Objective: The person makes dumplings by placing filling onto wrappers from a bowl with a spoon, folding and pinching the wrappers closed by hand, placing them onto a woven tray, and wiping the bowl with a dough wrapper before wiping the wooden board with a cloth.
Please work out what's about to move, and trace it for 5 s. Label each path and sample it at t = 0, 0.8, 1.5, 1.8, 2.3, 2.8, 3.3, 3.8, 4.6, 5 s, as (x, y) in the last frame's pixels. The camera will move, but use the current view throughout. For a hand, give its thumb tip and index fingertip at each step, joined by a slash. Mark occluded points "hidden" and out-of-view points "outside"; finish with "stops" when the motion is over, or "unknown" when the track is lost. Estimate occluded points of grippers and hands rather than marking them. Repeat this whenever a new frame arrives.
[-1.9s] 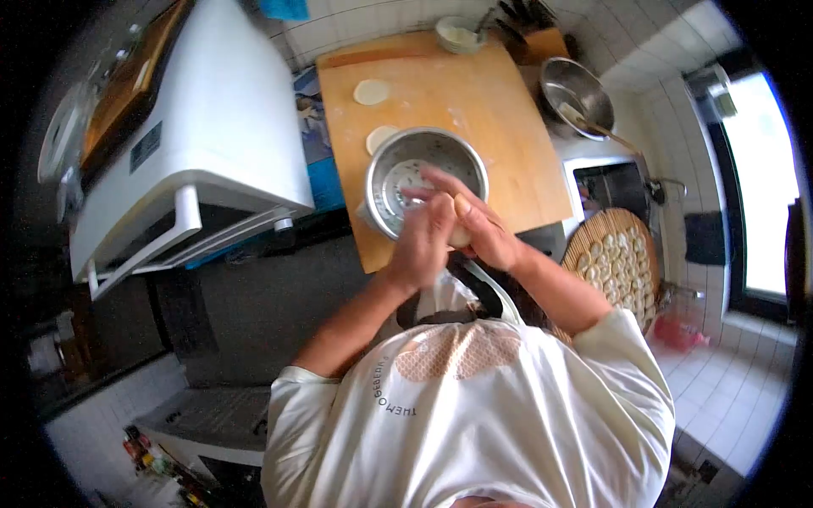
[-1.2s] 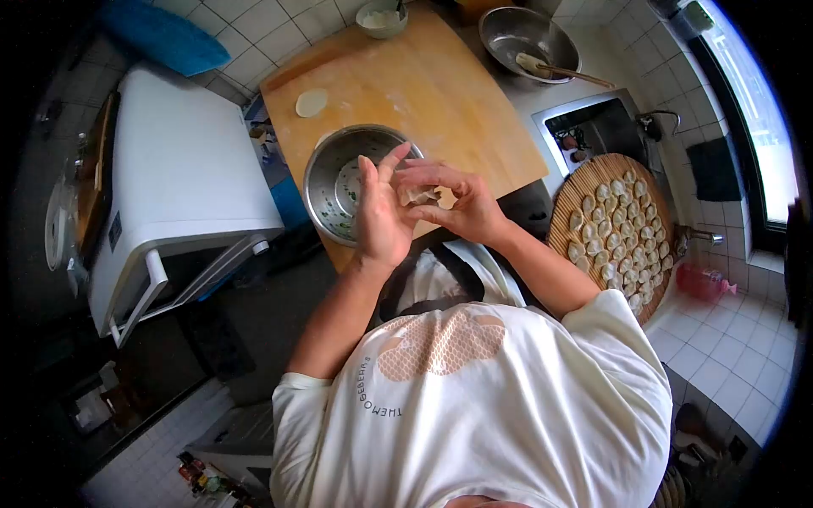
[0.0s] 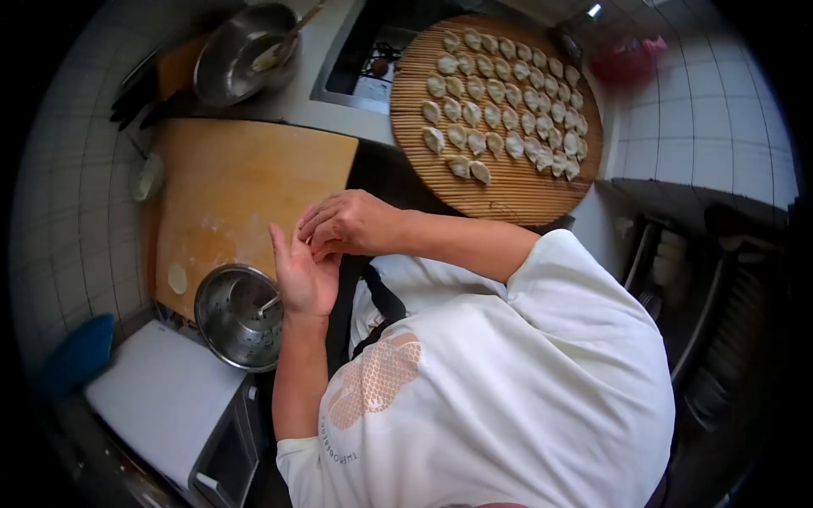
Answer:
round dough wrapper: (206, 305) (206, 305) (206, 305) (206, 305) (209, 304) (189, 309) (181, 379) (214, 408) (251, 309) (246, 238)
left hand: (270, 227)/(320, 204) (316, 276)/(328, 254) (249, 385)/(242, 375) (244, 385)/(239, 375) (256, 371)/(252, 364) (247, 375)/(243, 368) (216, 401)/(212, 387) (220, 406)/(210, 390) (247, 365)/(247, 360) (244, 358)/(247, 362)
right hand: (327, 255)/(319, 250) (503, 168)/(505, 164) (236, 314)/(227, 310) (193, 275)/(191, 266) (202, 294)/(196, 284) (186, 298)/(189, 293) (170, 359)/(176, 356) (210, 400)/(211, 393) (251, 290)/(251, 294) (249, 220)/(248, 223)

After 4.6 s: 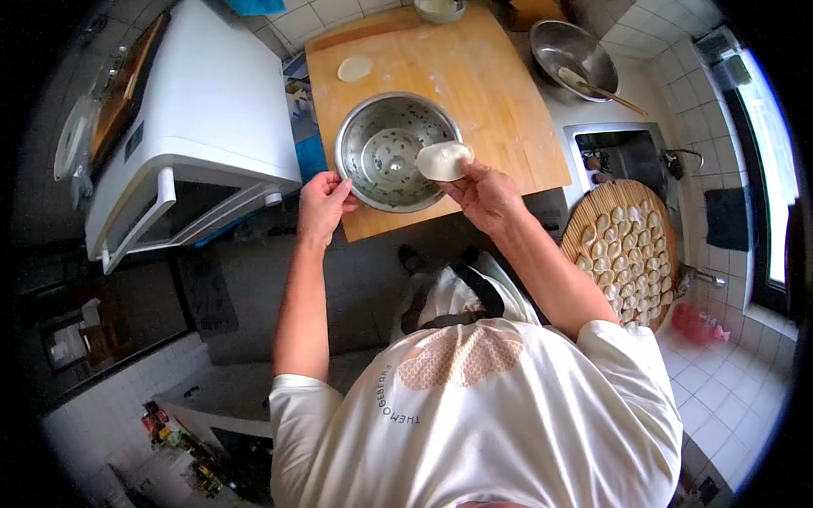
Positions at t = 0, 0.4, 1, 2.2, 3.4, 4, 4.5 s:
steel bowl with green filling: (398, 151) (411, 150) (411, 148) (428, 149) (423, 152) (414, 147) (410, 146)
metal spoon: (406, 164) (406, 164) (439, 158) (452, 140) (453, 172) (430, 140) hidden
round dough wrapper: (443, 161) (496, 133) (487, 133) stops
left hand: (347, 180)/(347, 177) (369, 172)/(362, 178) (368, 165)/(360, 171) (398, 166)/(384, 171) (392, 176)/(382, 183) (375, 168)/(367, 166) (369, 167)/(359, 161)
right hand: (464, 155)/(449, 155) (513, 131)/(499, 128) (468, 155)/(474, 140) (482, 149)/(456, 137) (485, 182)/(469, 163) (441, 150)/(433, 142) (415, 142)/(413, 137)

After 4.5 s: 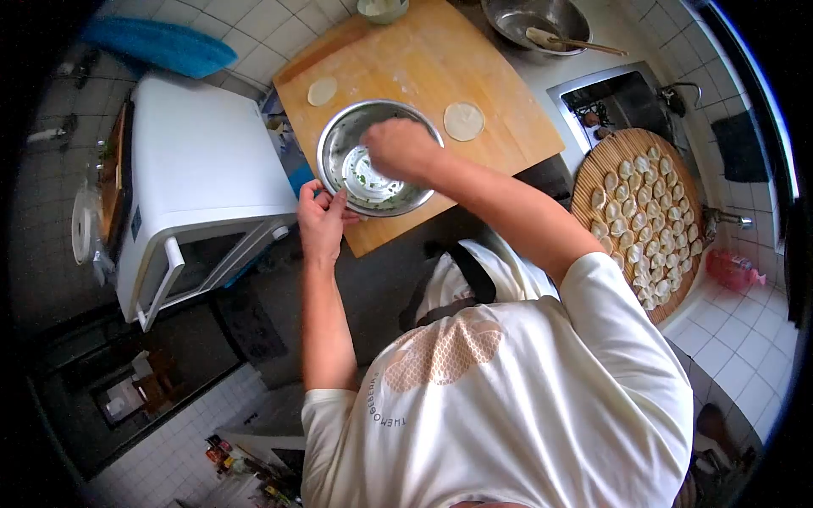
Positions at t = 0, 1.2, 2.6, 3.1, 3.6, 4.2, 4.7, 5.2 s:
steel bowl with green filling: (379, 157) (374, 168) (346, 159) (347, 159) (343, 157) (344, 155) (331, 158) (329, 160)
metal spoon: hidden (372, 196) (375, 210) (389, 170) (392, 191) (382, 160) stops
left hand: (343, 190)/(333, 185) (336, 208)/(331, 207) (329, 218)/(321, 213) stops
right hand: (380, 153)/(379, 149) (391, 201)/(395, 200) (427, 207)/(392, 199) (438, 172)/(404, 167) (441, 177)/(410, 177) (418, 161)/(397, 157) (415, 193)/(410, 188) (445, 165)/(441, 163)

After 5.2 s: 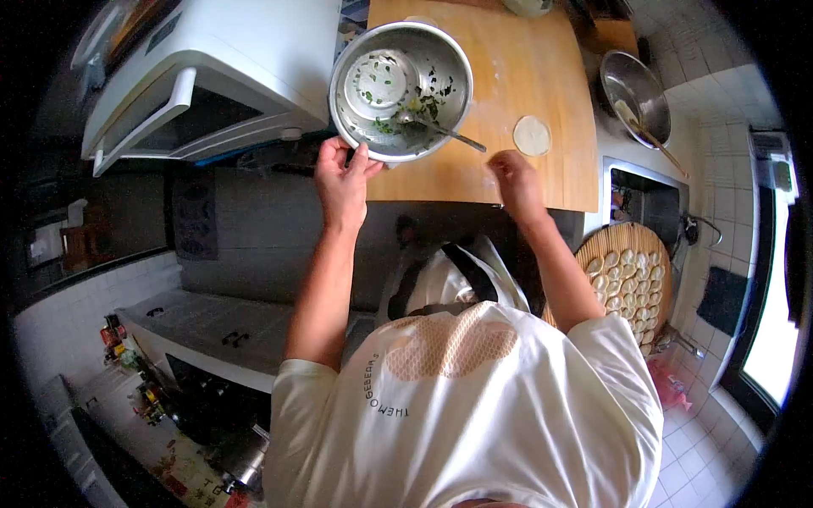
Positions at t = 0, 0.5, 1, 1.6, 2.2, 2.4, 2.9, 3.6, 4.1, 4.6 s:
steel bowl with green filling: (400, 91) (406, 90) (404, 88) (410, 90) (409, 88) (411, 90) (417, 94) (423, 94) (431, 97) (431, 97)
metal spoon: (441, 130) (443, 129) (469, 143) (476, 125) (475, 125) (467, 119) (442, 107) (441, 93) (450, 59) (468, 85)
right hand: (496, 165)/(494, 161) (465, 139)/(471, 131) (505, 149)/(503, 143) (503, 132)/(500, 126) (510, 130)/(507, 125) (491, 124)/(482, 115) (471, 123)/(450, 112) (478, 110)/(456, 106) (491, 84)/(469, 64) (502, 106)/(486, 96)

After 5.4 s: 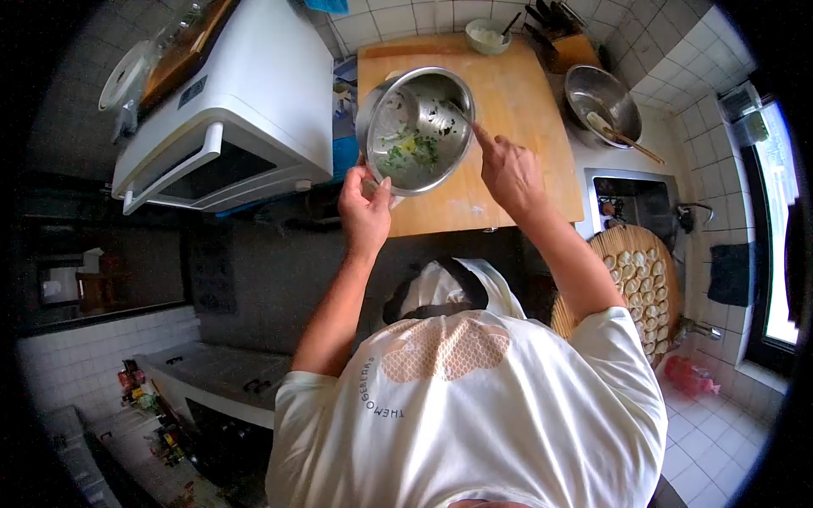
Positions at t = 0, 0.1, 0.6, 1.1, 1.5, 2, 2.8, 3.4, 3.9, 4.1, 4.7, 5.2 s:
metal spoon: (464, 117) (450, 153) (459, 156) (438, 161) (432, 154) (435, 152) (448, 138) (449, 162) (437, 150) (421, 152) (406, 143) (417, 146)
left hand: (388, 180)/(379, 177) (389, 177)/(381, 175) (386, 176)/(376, 173) (387, 177)/(379, 172) (383, 175)/(376, 172) (381, 179)/(374, 175) (379, 178)/(373, 174) (380, 176)/(374, 172) (379, 175)/(373, 172) (378, 176)/(372, 169) (367, 173)/(360, 167) (368, 173)/(362, 166)
right hand: (482, 153)/(473, 129) (473, 176)/(458, 157) (499, 173)/(476, 155) (464, 174)/(448, 165) (464, 163)/(443, 153) (475, 165)/(449, 154) (473, 158)/(454, 139) (486, 175)/(464, 160) (470, 168)/(449, 153) (462, 169)/(438, 156) (462, 161)/(431, 142) (455, 162)/(429, 146)

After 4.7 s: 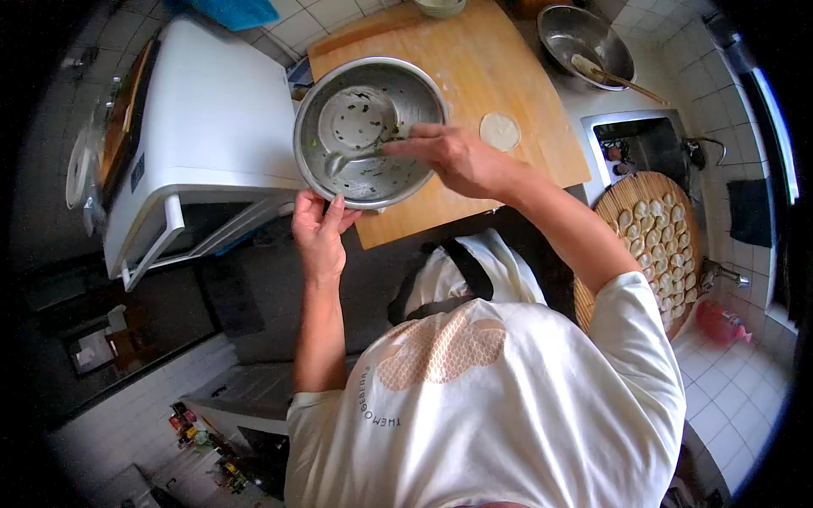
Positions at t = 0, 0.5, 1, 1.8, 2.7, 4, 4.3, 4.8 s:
steel bowl with green filling: (371, 133) (372, 133) (368, 131) (367, 128) (367, 135) (381, 146) (384, 147) (367, 137)
metal spoon: (368, 155) (385, 150) (404, 89) (405, 121) (406, 132) (375, 174) (385, 151) (425, 122)
left hand: (338, 196)/(330, 189) (339, 196)/(331, 189) (338, 197)/(329, 188) (341, 189)/(333, 184) (347, 193)/(339, 192) (360, 209)/(352, 209) (361, 208)/(350, 205) (344, 187)/(338, 189)
right hand: (438, 157)/(397, 145) (432, 157)/(398, 146) (444, 111)/(411, 87) (442, 127)/(415, 119) (436, 149)/(424, 139) (397, 182)/(382, 175) (415, 160)/(397, 156) (463, 134)/(444, 130)

